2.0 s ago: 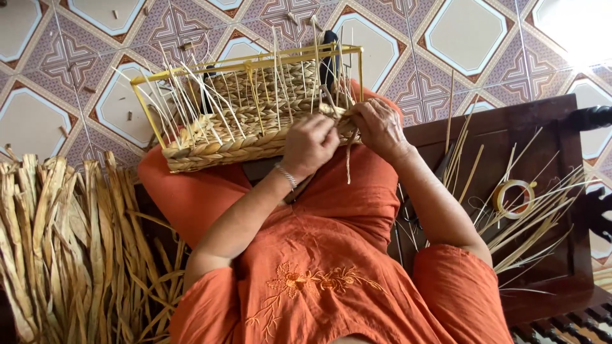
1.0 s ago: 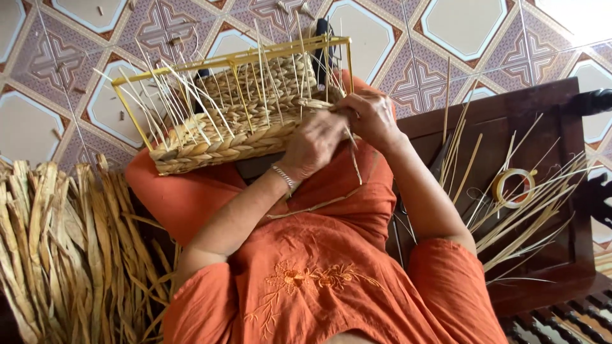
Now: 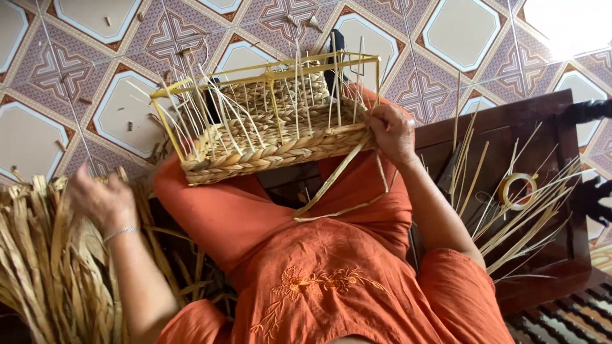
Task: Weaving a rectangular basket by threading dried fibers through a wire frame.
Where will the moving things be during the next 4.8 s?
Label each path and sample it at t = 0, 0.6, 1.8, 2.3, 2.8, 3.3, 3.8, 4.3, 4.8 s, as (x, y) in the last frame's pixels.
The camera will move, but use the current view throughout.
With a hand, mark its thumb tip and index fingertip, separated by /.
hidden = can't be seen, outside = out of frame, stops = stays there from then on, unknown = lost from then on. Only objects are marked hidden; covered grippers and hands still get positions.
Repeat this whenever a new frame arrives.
black-handled scissors: (446, 174) (446, 174) (446, 174) (446, 174) (446, 174) (442, 183) (440, 188) (426, 196) (363, 160)
long flat dried fiber strand: hidden (106, 232) (125, 211) (211, 204) (211, 211) (208, 219) (252, 233) (276, 216) (285, 223)
left hand: (114, 175)/(85, 167) (112, 206)/(106, 200) (125, 180)/(117, 188) (296, 139)/(300, 134) (331, 119)/(332, 112) (338, 110)/(335, 107) (339, 119)/(343, 106) (339, 116)/(342, 113) (335, 122)/(343, 118)
right hand: (368, 115)/(372, 112) (364, 121)/(368, 116) (362, 126)/(364, 120) (366, 124)/(367, 118) (410, 126)/(413, 121) (418, 198)/(436, 195) (432, 218)/(448, 199) (415, 204)/(429, 174) (350, 195)/(375, 144)

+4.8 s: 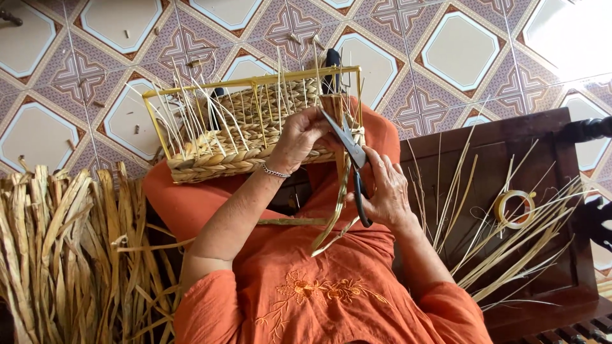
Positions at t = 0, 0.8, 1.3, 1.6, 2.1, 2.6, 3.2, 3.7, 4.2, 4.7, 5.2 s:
black-handled scissors: (355, 161) (359, 164) (368, 166) (376, 163) (442, 166) (429, 176) stops
long flat dried fiber strand: (277, 222) (279, 224) (281, 223) (282, 222) (219, 174) (117, 167) (196, 176) (204, 169) (200, 173) (197, 178) (198, 179)
left hand: (330, 125)/(337, 122) (339, 134)/(344, 135) (349, 134)/(352, 137) (361, 142)/(363, 145) (48, 57)/(97, 83) (229, 97)/(228, 100) (334, 118)/(328, 123) (351, 130)/(343, 131) (358, 164)/(359, 153) (328, 125)/(326, 107) (340, 113)/(332, 113)
right hand: (342, 197)/(368, 147) (347, 186)/(364, 152) (354, 189)/(367, 160) (362, 188)/(376, 153) (427, 179)/(448, 167) (419, 193)/(431, 191) (352, 132)/(354, 127) (359, 127)/(361, 125) (345, 119)/(343, 118) (346, 128)/(344, 123) (347, 129)/(350, 130)

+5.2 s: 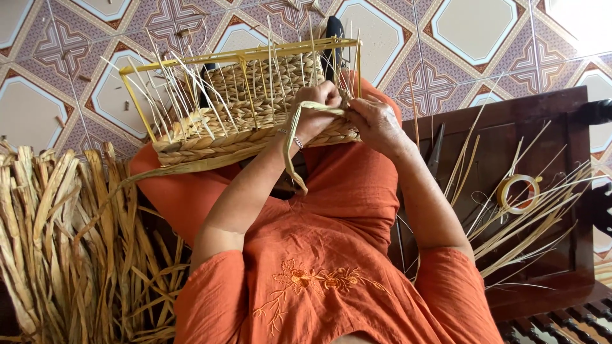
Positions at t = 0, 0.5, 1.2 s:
long flat dried fiber strand: (189, 167) (194, 219) (279, 190)
left hand: (340, 97)/(331, 98) (330, 124)/(333, 107) (308, 136)/(295, 129)
right hand: (347, 115)/(350, 116) (341, 110)/(344, 113) (345, 106)/(333, 98)

